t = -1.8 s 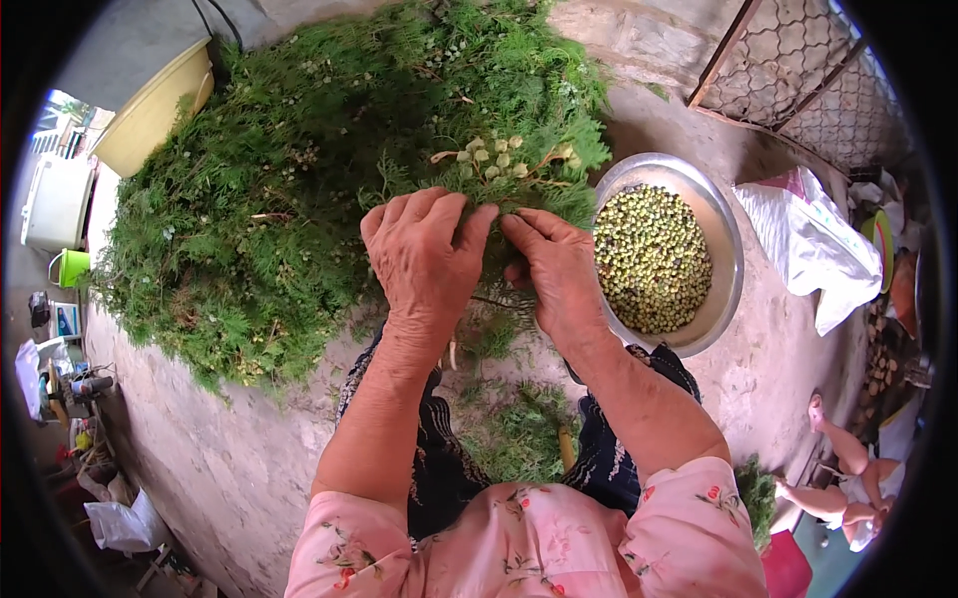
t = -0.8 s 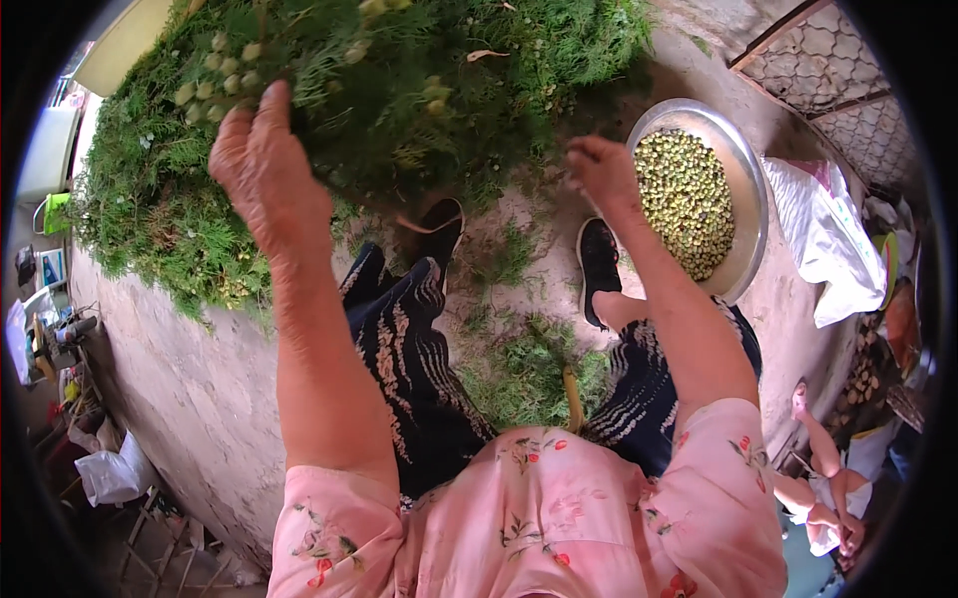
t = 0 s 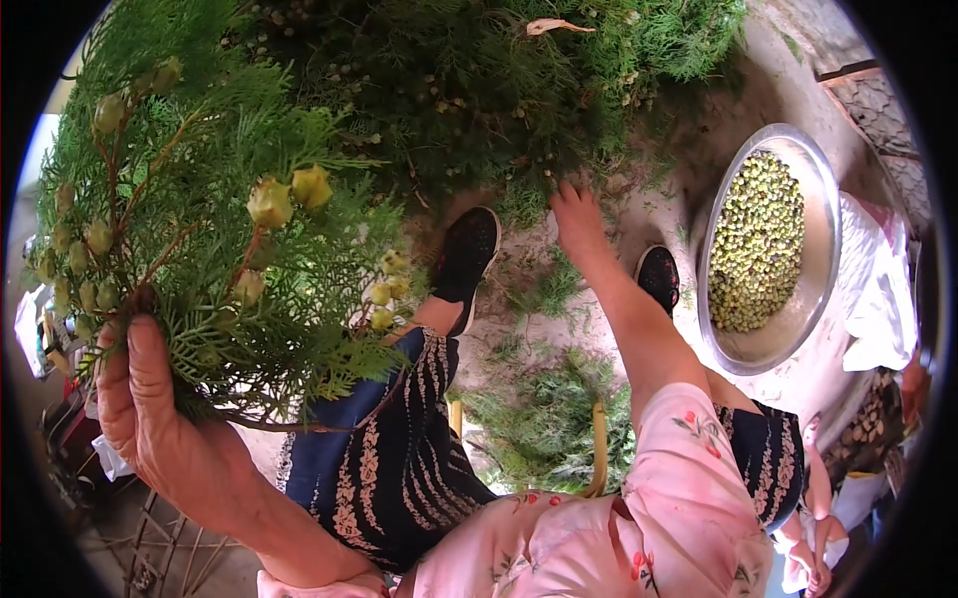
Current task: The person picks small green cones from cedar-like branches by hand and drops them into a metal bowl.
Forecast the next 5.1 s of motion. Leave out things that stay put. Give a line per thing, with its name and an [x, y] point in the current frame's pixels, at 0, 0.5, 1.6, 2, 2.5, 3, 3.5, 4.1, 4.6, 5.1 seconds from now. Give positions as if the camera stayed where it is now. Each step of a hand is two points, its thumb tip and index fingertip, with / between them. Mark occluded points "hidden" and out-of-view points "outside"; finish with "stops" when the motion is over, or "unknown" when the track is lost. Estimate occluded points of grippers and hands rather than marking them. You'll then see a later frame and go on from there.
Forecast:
cedar branch with green cones: [217, 247] [215, 258] [231, 261] [285, 195] [276, 178] [187, 238] [226, 229] [231, 229] [514, 238] [611, 385]
left hand: [131, 336]/[123, 311] [135, 356]/[124, 330] [144, 371]/[132, 335] [283, 255]/[276, 233] [264, 217]/[276, 200] [157, 252]/[155, 235] [145, 307]/[135, 271] [173, 307]/[147, 260] [462, 338]/[450, 261] [543, 448]/[560, 421]
right hand: [569, 222]/[553, 199] [517, 196]/[509, 184] [533, 237]/[533, 230] [552, 232]/[545, 219] [504, 349]/[476, 286] [547, 293]/[534, 283] [572, 255]/[575, 250] [583, 258]/[586, 243] [703, 427]/[721, 406] [696, 534]/[703, 530]

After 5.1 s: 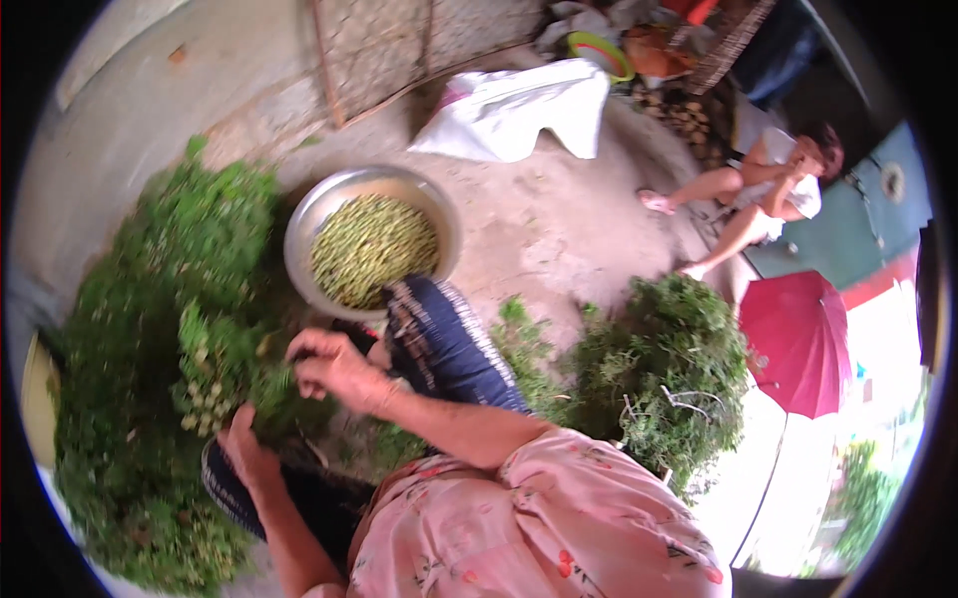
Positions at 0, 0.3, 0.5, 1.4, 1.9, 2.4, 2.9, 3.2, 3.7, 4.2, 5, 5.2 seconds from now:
cedar branch with green cones: [228, 374] [232, 377] [243, 362] [268, 338] [256, 342] [264, 341] [258, 341] [257, 343] [259, 347] [268, 356] [290, 359] [291, 363]
left hand: [263, 423]/[246, 404] [258, 412]/[245, 393] [260, 404]/[252, 386] [270, 379]/[267, 357] [261, 373]/[254, 363] [244, 374]/[259, 356] [244, 372]/[254, 358] [241, 368]/[254, 361] [262, 375]/[247, 366] [268, 371]/[248, 372] [299, 372]/[293, 363] [302, 375]/[297, 367]
right hand: [302, 367]/[293, 361] [333, 371]/[322, 368] [335, 369]/[323, 365] [354, 349]/[347, 343] [355, 361]/[350, 355] [362, 352]/[365, 342] [362, 353]/[359, 347] [362, 352]/[360, 352] [406, 297]/[373, 311] [374, 334]/[363, 326] [299, 360]/[292, 341] [301, 359]/[297, 347]

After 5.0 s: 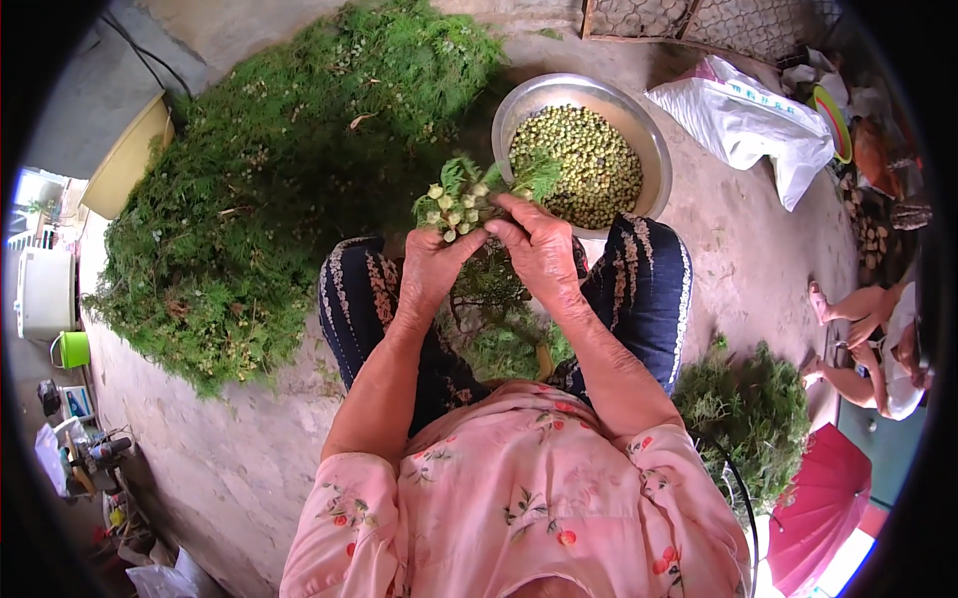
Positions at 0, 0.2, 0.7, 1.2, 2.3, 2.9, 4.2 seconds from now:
cedar branch with green cones: [482, 217] [480, 221] [469, 218] [484, 222] [486, 227] [488, 229] [454, 191]
left hand: [482, 235]/[481, 222] [485, 240]/[484, 229] [465, 227]/[454, 241] [472, 233]/[461, 244] [470, 238]/[467, 244] [467, 239]/[464, 237] [437, 205]/[435, 206]
right hand: [494, 224]/[498, 200] [495, 224]/[496, 209] [585, 192]/[569, 182] [622, 175]/[609, 165] [607, 159]/[603, 161] [513, 193]/[524, 170] [651, 138]/[648, 136]

